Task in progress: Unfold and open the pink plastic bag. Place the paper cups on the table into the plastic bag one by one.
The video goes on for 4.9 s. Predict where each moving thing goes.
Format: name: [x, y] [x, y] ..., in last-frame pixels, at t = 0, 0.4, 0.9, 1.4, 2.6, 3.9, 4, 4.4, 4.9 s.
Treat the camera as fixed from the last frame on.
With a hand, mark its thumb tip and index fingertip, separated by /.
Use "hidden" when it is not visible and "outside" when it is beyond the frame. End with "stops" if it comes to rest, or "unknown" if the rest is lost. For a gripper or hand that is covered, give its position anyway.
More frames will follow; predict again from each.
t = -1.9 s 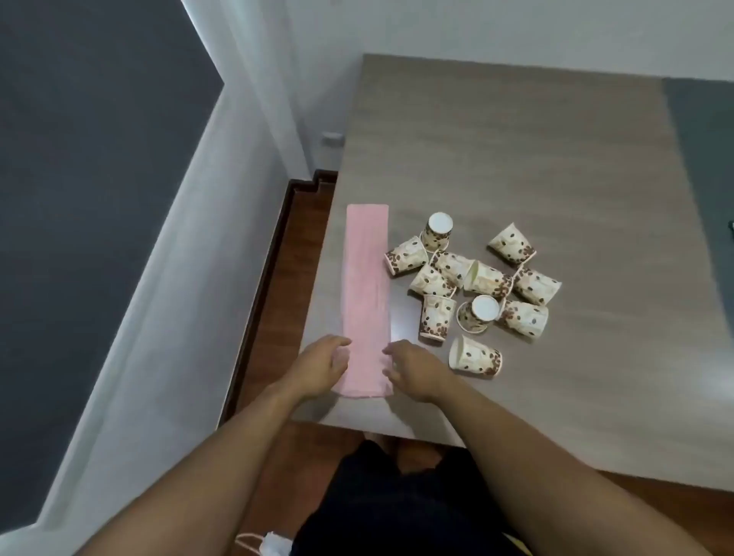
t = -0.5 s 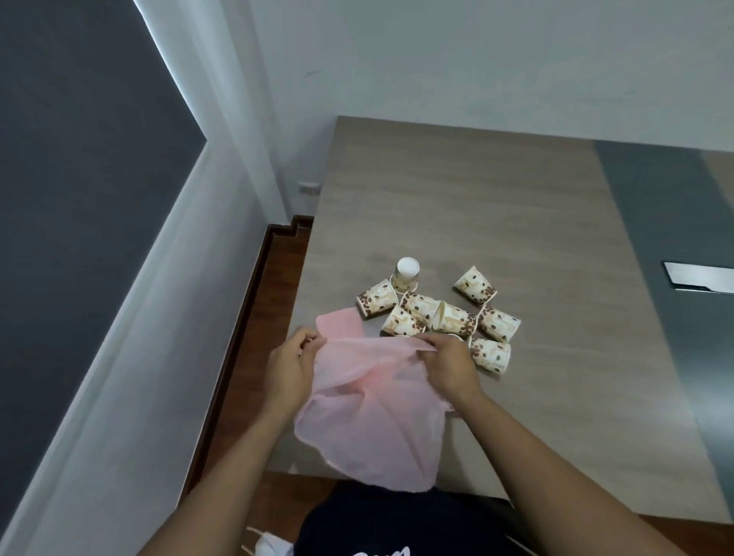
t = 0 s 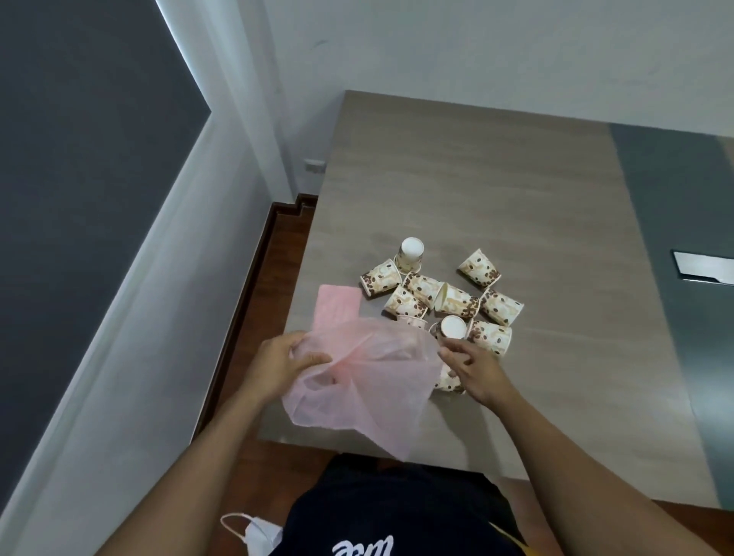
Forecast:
pink plastic bag: [367, 378] [368, 400] [385, 389] [365, 320] [380, 385] [360, 377] [373, 387] [378, 396] [374, 402]
patterned paper cup: [448, 379] [440, 375] [472, 316] [382, 342] [367, 382] hidden hidden hidden hidden
patterned paper cup: [451, 330] [451, 330] [451, 330] [451, 330] [440, 349] [390, 394] [395, 393] [393, 392] [385, 394]
left hand: [330, 357]/[318, 358] [321, 371]/[299, 344] [343, 330]/[348, 351] [339, 270]/[355, 276] [317, 340]/[341, 321] [315, 320]/[315, 292] [303, 329]/[316, 304] [303, 345]/[331, 328] [308, 342]/[325, 313]
right hand: [438, 348]/[438, 344] [435, 396]/[442, 365] [471, 314]/[473, 315] [370, 343]/[370, 354] [439, 361]/[450, 337] [380, 380]/[383, 384] [386, 344]/[388, 363] [410, 333]/[429, 348] [413, 315]/[420, 333]

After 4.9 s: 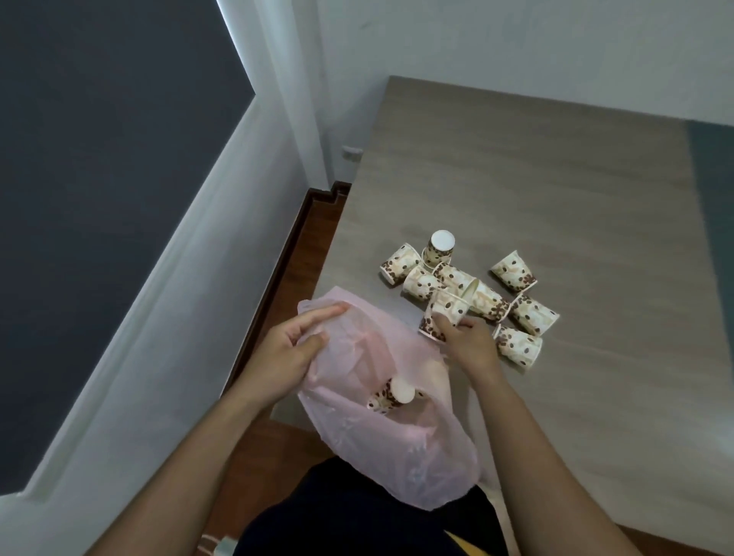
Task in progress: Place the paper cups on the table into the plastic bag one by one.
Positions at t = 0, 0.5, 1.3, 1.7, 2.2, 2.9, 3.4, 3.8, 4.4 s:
pink plastic bag: [384, 399] [387, 385] [364, 337] [382, 318] [373, 322] [381, 322] [354, 352] [370, 369] [371, 343]
patterned paper cup: [396, 393] [381, 376] [359, 350] [400, 348] hidden hidden hidden hidden hidden
patterned paper cup: [444, 314] [376, 346] [405, 377] [420, 331] [405, 318] [402, 329] [400, 355] [398, 376] [393, 349]
patterned paper cup: [400, 264] [400, 264] [400, 264] [400, 264] [401, 265] [365, 305] [357, 350] [350, 338] [346, 325]
left hand: [322, 331]/[343, 303] [328, 308]/[349, 283] [314, 280]/[328, 256] [332, 253]/[344, 239] [323, 277]/[338, 268] [326, 261]/[336, 243] [339, 258]/[352, 245] [330, 287]/[344, 279] [332, 274]/[342, 255]
right hand: [435, 314]/[441, 333] [366, 356]/[370, 349] [375, 363]/[383, 368] [413, 248]/[416, 257] [406, 280]/[409, 273] [380, 302]/[389, 321] [370, 369]/[377, 379] [380, 328]/[380, 339] [409, 295]/[408, 273]

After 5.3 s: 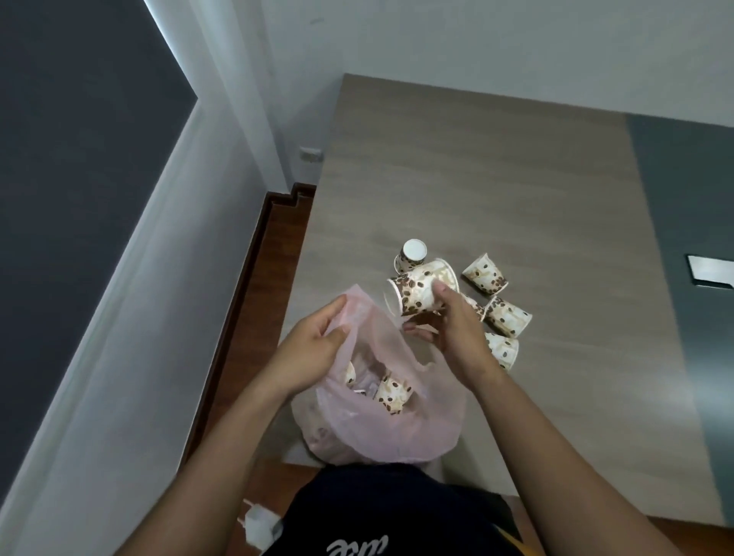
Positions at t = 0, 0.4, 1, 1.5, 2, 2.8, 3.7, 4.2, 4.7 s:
pink plastic bag: [378, 395] [422, 387] [426, 372] [437, 373] [426, 372] [438, 374] [504, 377] [534, 371] [522, 384]
patterned paper cup: [392, 393] [411, 386] [443, 374] [452, 372] [446, 372] [453, 370] [512, 366] [546, 365] [545, 379]
patterned paper cup: [422, 288] [390, 366] [418, 350] [427, 350] [420, 349] [430, 340] hidden hidden hidden
patterned paper cup: [501, 350] [501, 350] [501, 350] [491, 363] [506, 310] [420, 367] [484, 367] [519, 365] [520, 375]
patterned paper cup: [508, 318] [508, 318] [508, 318] [508, 318] [508, 318] [508, 318] [534, 291] [432, 389] [466, 388]
left hand: [343, 323]/[343, 289] [387, 314]/[404, 283] [395, 312]/[419, 288] [415, 327]/[433, 304] [393, 311]/[397, 277] [406, 322]/[417, 300] [457, 323]/[463, 294] [477, 346]/[490, 312] [452, 350]/[478, 316]
right hand: [433, 280]/[417, 292] [391, 362]/[399, 368] [504, 322]/[489, 322] [486, 390]/[502, 354] [531, 321]/[495, 316] [490, 327]/[482, 341] [544, 302]/[536, 313] [461, 398]/[447, 392] [504, 299]/[496, 301]

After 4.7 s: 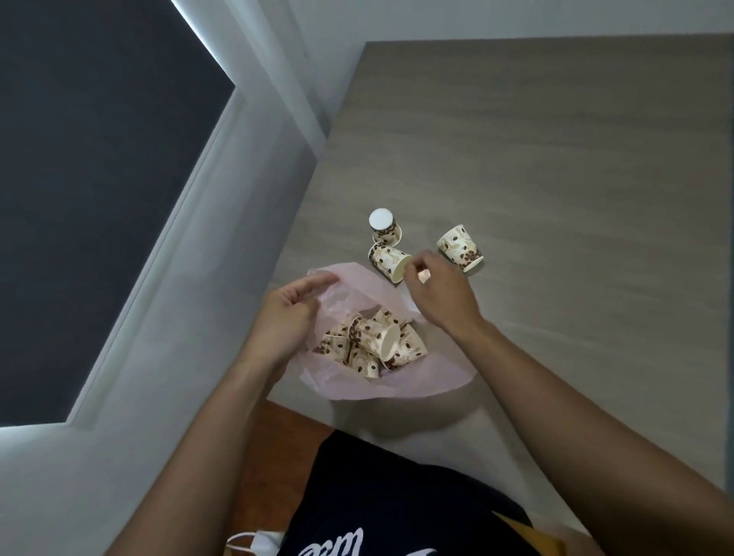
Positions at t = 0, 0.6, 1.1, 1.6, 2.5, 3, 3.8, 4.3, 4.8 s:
pink plastic bag: [378, 346] [366, 348] [335, 349] [301, 342] [281, 328] [278, 322] [329, 294] [347, 287] [342, 290]
patterned paper cup: [423, 275] [427, 294] [361, 286] [323, 325] hidden hidden hidden hidden hidden
patterned paper cup: [390, 261] [390, 261] [390, 261] [390, 261] [373, 264] [309, 279] [336, 270] [347, 264] [345, 266]
patterned paper cup: [460, 249] [460, 249] [460, 249] [460, 249] [460, 249] [460, 249] [460, 249] [450, 246] [446, 289]
left hand: [309, 305]/[337, 276] [302, 314]/[328, 294] [286, 291]/[306, 261] [264, 283]/[280, 264] [232, 283]/[244, 257] [244, 243]/[259, 234] [304, 225]/[321, 217] [320, 236]/[335, 230] [318, 237]/[333, 231]
right hand: [410, 267]/[408, 269] [430, 311]/[449, 296] [351, 309]/[356, 285] [333, 301]/[328, 315] [374, 264]/[378, 269] [314, 280]/[323, 275] [423, 215]/[420, 224] [436, 268]/[446, 241] [450, 305]/[448, 288]

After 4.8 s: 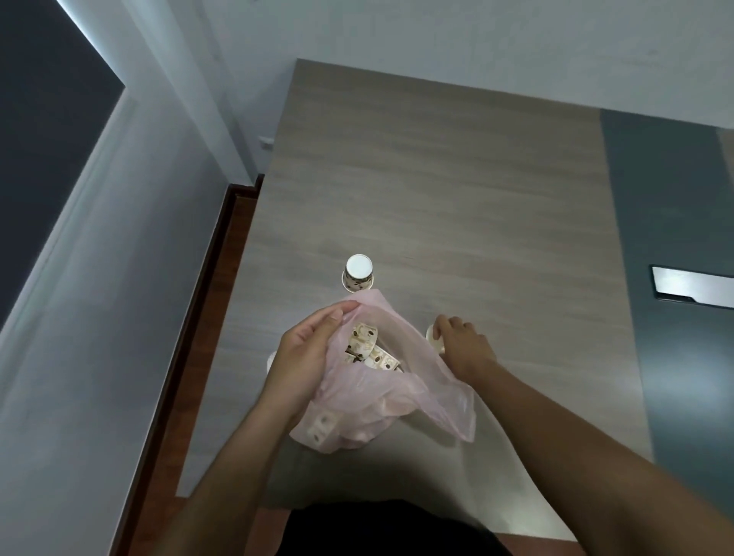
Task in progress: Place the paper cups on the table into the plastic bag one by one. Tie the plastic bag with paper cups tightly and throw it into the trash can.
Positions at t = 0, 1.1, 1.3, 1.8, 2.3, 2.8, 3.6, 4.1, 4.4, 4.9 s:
pink plastic bag: [378, 378] [339, 385] [337, 369] [312, 374] [313, 378] [319, 386] [406, 384] [464, 417] [476, 426] [601, 480]
patterned paper cup: [436, 337] [335, 352] [315, 343] hidden hidden hidden hidden hidden hidden hidden
patterned paper cup: [358, 273] [358, 273] [358, 273] [353, 279] [369, 268] [357, 371] hidden hidden hidden hidden
left hand: [335, 314]/[354, 306] [285, 296]/[314, 293] [266, 291]/[298, 289] [258, 321]/[290, 322] [258, 317]/[272, 295] [252, 320]/[271, 287] [244, 306]/[285, 320] [365, 375]/[365, 361] [347, 361]/[356, 378] [500, 372]/[557, 450]
right hand: [445, 354]/[441, 337] [347, 315]/[360, 330] [392, 265]/[385, 280] [345, 291]/[351, 265] [391, 267]/[376, 273] [357, 331]/[373, 317] [507, 399]/[552, 390] [586, 396]/[592, 395] [611, 393]/[615, 385] [700, 355]/outside

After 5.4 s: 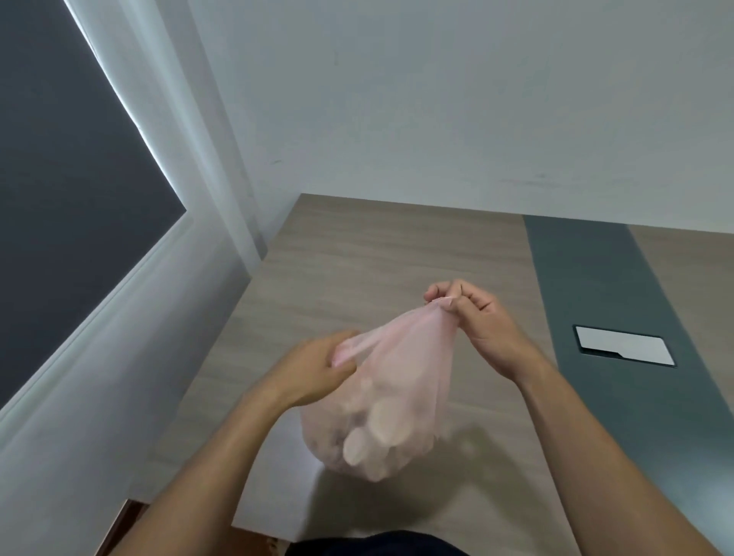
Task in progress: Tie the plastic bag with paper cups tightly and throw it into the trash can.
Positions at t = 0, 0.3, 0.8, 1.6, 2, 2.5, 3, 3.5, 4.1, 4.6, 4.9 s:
pink plastic bag: [384, 401] [382, 399] [393, 391] [385, 379] [384, 412] [386, 406] [385, 429] [378, 447] [375, 440] [366, 453] [370, 458]
left hand: [354, 360]/[361, 333] [402, 375]/[384, 364] [403, 369]/[377, 390] [339, 330]/[359, 332] [354, 327]/[388, 321] [315, 315]/[339, 344] [388, 340]/[394, 329] [370, 343]/[381, 342] [369, 347]/[379, 347] [365, 354]/[363, 380] [367, 362]/[361, 393]
right hand: [441, 304]/[454, 316] [413, 302]/[428, 318] [389, 350]/[393, 307] [449, 277]/[448, 314] [392, 317]/[371, 367] [423, 308]/[404, 304] [385, 358]/[389, 314] [373, 356]/[382, 346] [388, 352]/[400, 365] [371, 405]/[388, 403] [366, 390]/[401, 401]

